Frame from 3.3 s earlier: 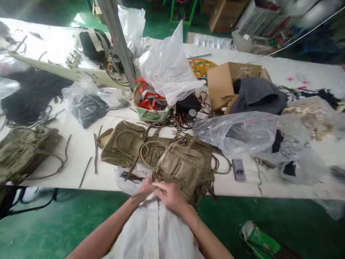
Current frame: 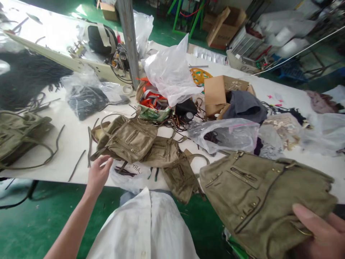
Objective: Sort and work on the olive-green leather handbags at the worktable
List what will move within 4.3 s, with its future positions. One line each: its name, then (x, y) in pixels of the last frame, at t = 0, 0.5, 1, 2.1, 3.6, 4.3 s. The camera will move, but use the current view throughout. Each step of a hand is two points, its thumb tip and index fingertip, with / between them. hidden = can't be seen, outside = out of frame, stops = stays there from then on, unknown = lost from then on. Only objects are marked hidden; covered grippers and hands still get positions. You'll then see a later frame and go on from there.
olive-green leather handbag: hidden (133, 146) (121, 141) (126, 137) (122, 142) (122, 142)
olive-green leather handbag: (162, 153) (162, 153) (162, 153) (170, 153) (169, 170) (170, 159)
left hand: (113, 158)/(111, 157) (105, 150)/(119, 150) (105, 159)/(108, 164) (127, 160)/(129, 149) (162, 190)/(167, 182) (162, 184)/(152, 158)

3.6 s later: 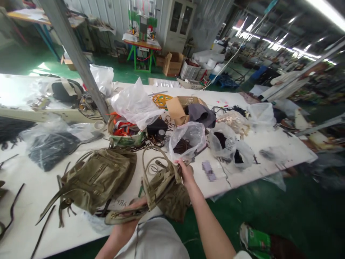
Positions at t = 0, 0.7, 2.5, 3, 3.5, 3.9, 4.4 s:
olive-green leather handbag: (154, 189) (154, 177) (106, 177) stops
olive-green leather handbag: (176, 201) (176, 201) (170, 192) (175, 196) (171, 196) (174, 201) (189, 199)
left hand: (145, 210)/(149, 201) (144, 204)/(131, 182) (110, 204)/(93, 196) (159, 181)/(156, 173) (162, 188)/(158, 181) (162, 184)/(158, 175) (163, 189)/(164, 186)
right hand: (181, 157)/(175, 163) (173, 149)/(168, 150) (185, 193)/(184, 200) (183, 206)/(184, 213) (181, 218)/(180, 216) (182, 224)/(179, 218) (216, 203)/(214, 208)

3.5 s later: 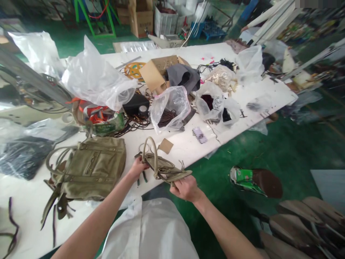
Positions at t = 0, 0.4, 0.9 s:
olive-green leather handbag: (162, 168) (164, 171) (179, 165)
right hand: (173, 184)/(173, 182) (174, 188)/(170, 184) (203, 162)/(203, 166)

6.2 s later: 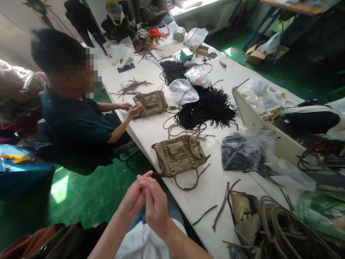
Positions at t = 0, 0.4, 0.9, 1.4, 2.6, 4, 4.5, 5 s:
olive-green leather handbag: (180, 154) (183, 151) (179, 156) (179, 156) (219, 180) hidden hidden hidden
olive-green leather handbag: hidden hidden hidden hidden (183, 151) (221, 170) stops
right hand: (151, 189)/(143, 181) (165, 160)/(165, 161) (183, 168)/(186, 172) (182, 164)/(182, 167) (183, 155)/(182, 163) unknown

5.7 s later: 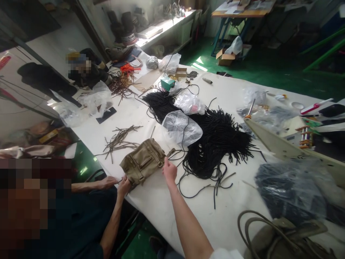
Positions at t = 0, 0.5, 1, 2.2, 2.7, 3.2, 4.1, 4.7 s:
olive-green leather handbag: (283, 242) (283, 242) (283, 242) (283, 242) (283, 242) outside outside hidden
left hand: (131, 176)/(127, 169) (135, 175)/(131, 169) outside outside unknown
right hand: (162, 159)/(163, 166) (167, 152)/(169, 154) (147, 186)/(150, 182) (117, 221)/(123, 218) outside (312, 222)/(307, 226) outside unknown

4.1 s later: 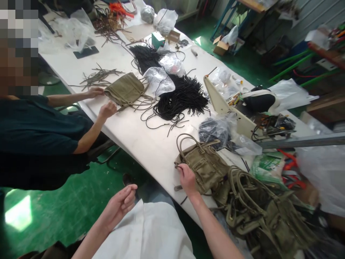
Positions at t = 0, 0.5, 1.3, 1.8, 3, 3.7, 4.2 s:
olive-green leather handbag: hidden (196, 166) (198, 161) (195, 163) (198, 163) (205, 146) (182, 101)
olive-green leather handbag: (206, 167) (269, 165) (150, 124) stops
left hand: (131, 188)/(136, 189) (131, 185)/(136, 186) (139, 186)/(142, 187) (156, 177)/(157, 179) (161, 185)/(163, 187) (148, 193)/(147, 193) (150, 194)/(148, 194)
right hand: (178, 168)/(177, 168) (243, 140)/(242, 138) (182, 163)/(180, 160) (226, 158)/(222, 160) (187, 186)/(185, 186) (231, 151)/(221, 153) (196, 127)/(191, 130)

